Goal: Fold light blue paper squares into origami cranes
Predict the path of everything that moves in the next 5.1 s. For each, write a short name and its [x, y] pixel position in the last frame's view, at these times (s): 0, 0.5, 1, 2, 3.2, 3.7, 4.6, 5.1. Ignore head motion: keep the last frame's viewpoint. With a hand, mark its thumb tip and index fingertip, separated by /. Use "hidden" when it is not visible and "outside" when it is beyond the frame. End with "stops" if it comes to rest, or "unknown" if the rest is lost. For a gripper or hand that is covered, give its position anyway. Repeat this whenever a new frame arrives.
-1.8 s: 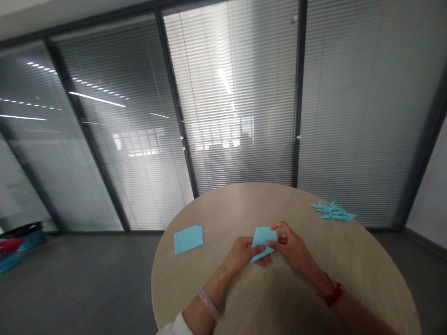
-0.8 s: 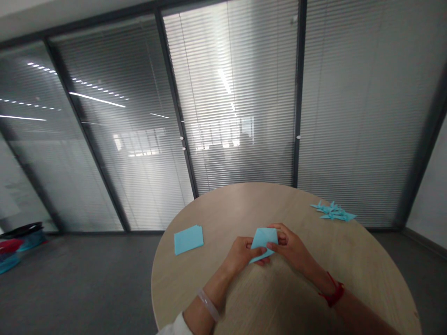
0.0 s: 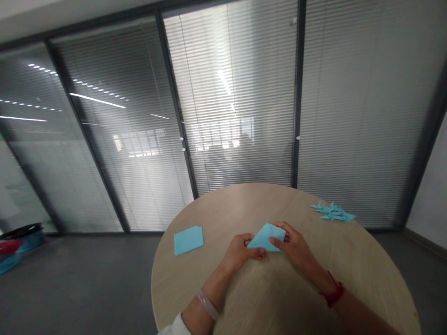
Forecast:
left hand: [268, 252]/[264, 248] [257, 232]/[254, 239] [250, 227]/[253, 232] [248, 226]/[250, 231] [245, 223]/[251, 235] [255, 228]/[258, 238] [263, 236]/[262, 240] [265, 239]/[265, 240]

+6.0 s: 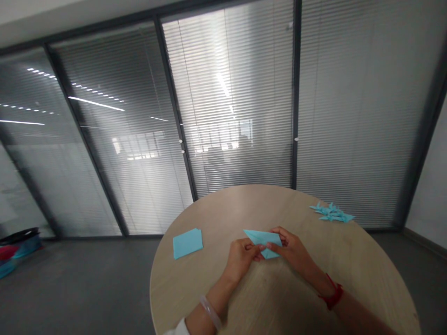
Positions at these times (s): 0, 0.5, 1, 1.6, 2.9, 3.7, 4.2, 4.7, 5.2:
partly folded light blue paper: [266, 241] [266, 240] [266, 240] [268, 237] [269, 236] [269, 235] [267, 235] [266, 253] [264, 250]
left hand: [266, 245]/[263, 255] [268, 246]/[269, 255] [264, 245]/[264, 260] [264, 245]/[266, 256] [265, 242]/[261, 255] [264, 246]/[258, 225] [258, 238]/[259, 230] [259, 240]/[261, 249] [259, 240]/[260, 249]

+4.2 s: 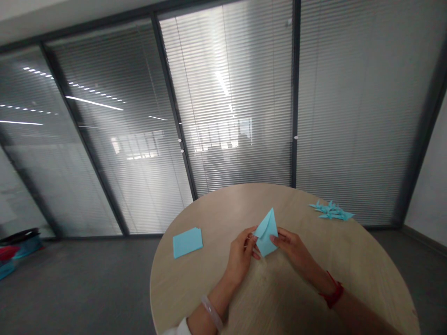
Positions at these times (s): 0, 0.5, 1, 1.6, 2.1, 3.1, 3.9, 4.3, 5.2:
partly folded light blue paper: [267, 234] [266, 252] [264, 249] [260, 249] [257, 250] [256, 252] [261, 256] [261, 258] [260, 260]
left hand: [258, 236]/[259, 228] [260, 239]/[261, 248] [259, 239]/[260, 247] [250, 230]/[255, 240] [247, 228]/[253, 232] [254, 232]/[254, 237] [261, 238]/[260, 239] [259, 236]/[257, 244] [256, 233]/[256, 240]
right hand: [269, 236]/[266, 237] [266, 240]/[265, 240] [273, 241]/[270, 238] [271, 241]/[260, 235] [268, 246]/[257, 245] [267, 251]/[256, 253] [264, 243]/[268, 256] [262, 245]/[266, 257] [262, 247]/[267, 259]

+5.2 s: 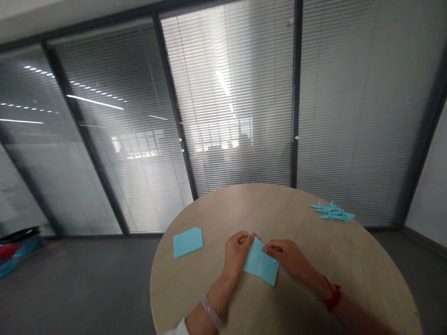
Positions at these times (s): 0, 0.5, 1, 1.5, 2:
partly folded light blue paper: [261, 262] [260, 264] [264, 270] stops
left hand: [257, 234]/[256, 241] [257, 235]/[257, 242] [262, 241]/[260, 246] [256, 234]/[254, 248] [265, 244]/[257, 249]

